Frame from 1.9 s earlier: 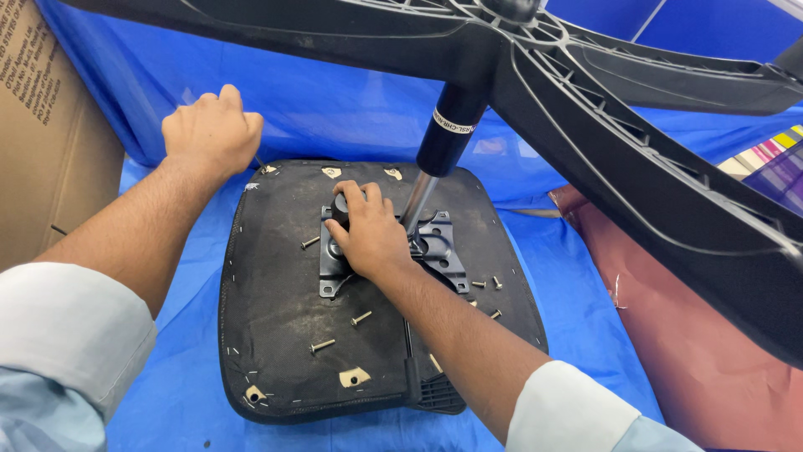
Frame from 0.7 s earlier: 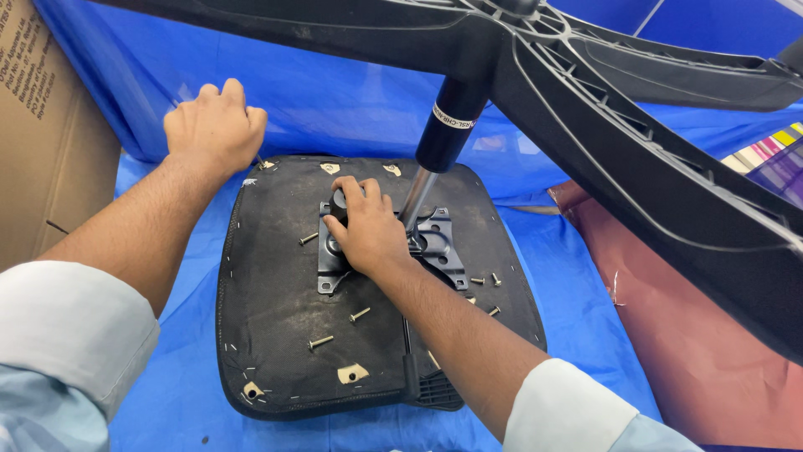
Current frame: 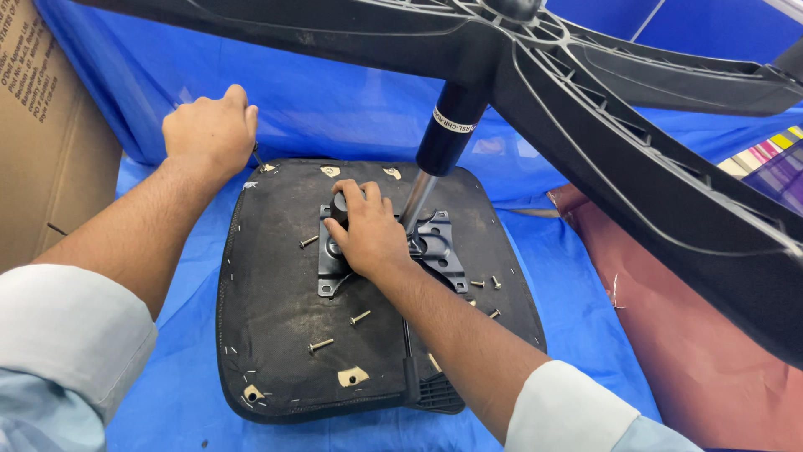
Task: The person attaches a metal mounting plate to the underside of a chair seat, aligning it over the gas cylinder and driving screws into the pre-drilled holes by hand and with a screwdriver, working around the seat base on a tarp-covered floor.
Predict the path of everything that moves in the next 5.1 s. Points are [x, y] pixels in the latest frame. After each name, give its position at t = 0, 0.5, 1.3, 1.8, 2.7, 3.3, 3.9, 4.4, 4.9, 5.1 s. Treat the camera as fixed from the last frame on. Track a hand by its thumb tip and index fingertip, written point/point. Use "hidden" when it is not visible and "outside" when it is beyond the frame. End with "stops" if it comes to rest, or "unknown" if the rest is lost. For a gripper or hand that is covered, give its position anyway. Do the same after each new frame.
screwdriver with clear and black handle: [255, 153] [257, 157] [258, 158] [257, 157] [257, 159] [258, 162] [269, 227] [300, 277] stops
left hand: [253, 111]/[232, 113] [253, 114]/[231, 119] [250, 112]/[232, 112] [254, 105]/[233, 108] [254, 113]/[233, 119] [252, 118]/[234, 122] [266, 241]/[255, 214] [309, 300]/[287, 266] [310, 291]/[288, 268] [309, 288]/[290, 266]

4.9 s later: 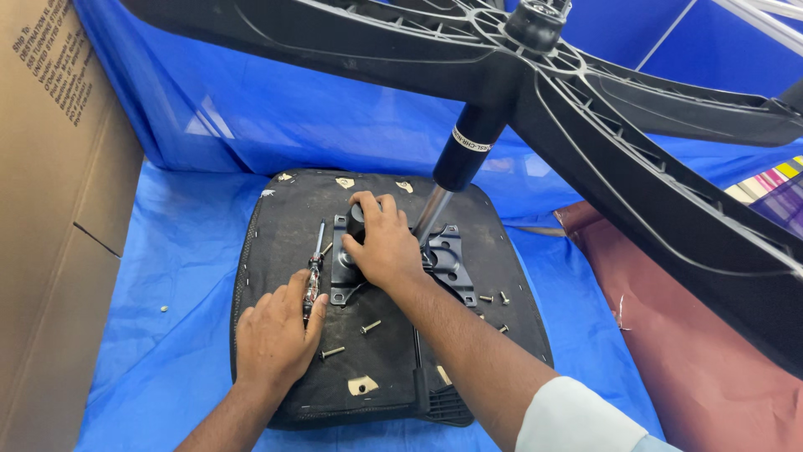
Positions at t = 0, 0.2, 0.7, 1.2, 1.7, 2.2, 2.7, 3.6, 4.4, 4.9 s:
screwdriver with clear and black handle: [312, 279] [312, 277] [302, 261] stops
left hand: [324, 296]/[303, 273] [323, 294]/[305, 271] [280, 197]/[276, 171] [283, 188]/[293, 181] [274, 178]/[278, 177] [283, 176]/[274, 173] [283, 176]/[277, 174] [292, 180]/[278, 179] [325, 262]/[314, 257] [333, 306]/[325, 294]

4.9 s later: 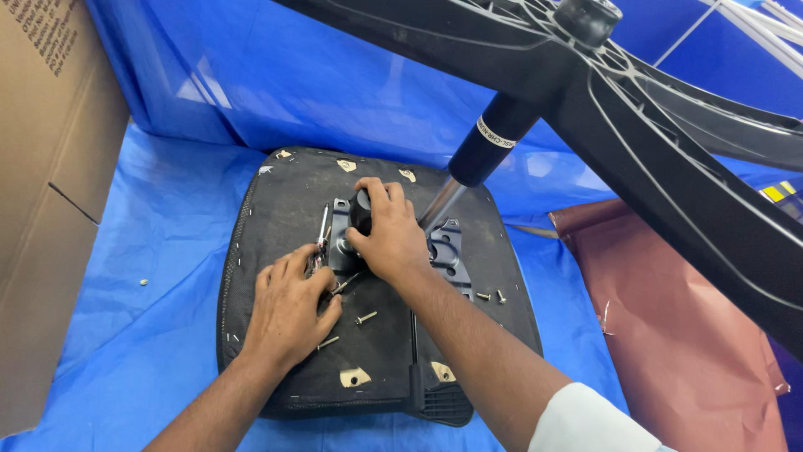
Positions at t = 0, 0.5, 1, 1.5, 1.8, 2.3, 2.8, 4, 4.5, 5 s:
screwdriver with clear and black handle: [320, 251] [320, 251] [320, 251] [320, 251] [320, 251] [320, 251] [324, 273] [338, 125] [349, 122] [349, 119]
left hand: [336, 298]/[328, 285] [339, 291]/[329, 273] [339, 285]/[329, 267] [340, 284]/[328, 265] [338, 285]/[327, 258] [338, 283]/[326, 255] [326, 295]/[326, 258] [347, 129]/[327, 124] [357, 126]/[337, 114] [359, 124]/[337, 113]

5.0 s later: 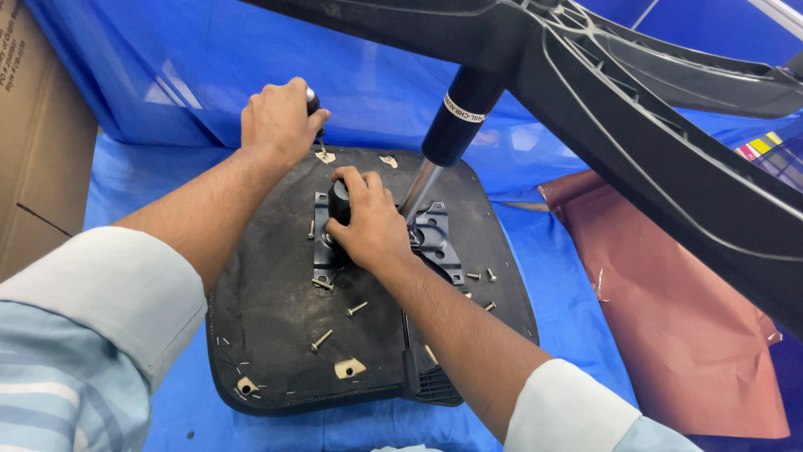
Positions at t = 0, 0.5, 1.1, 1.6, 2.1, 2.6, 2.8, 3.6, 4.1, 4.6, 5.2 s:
screwdriver with clear and black handle: [312, 108] [317, 117] [324, 148] [319, 133] [319, 131] [319, 129] [320, 140] stops
left hand: [328, 112]/[305, 103] [325, 110]/[307, 87] [335, 96]/[317, 95] [326, 94]/[304, 95] [319, 95]/[304, 88] [322, 86]/[305, 88] [325, 90]/[302, 92] [318, 91]/[300, 88] [317, 90]/[299, 89] [329, 86]/[311, 84] [336, 82]/[318, 82]

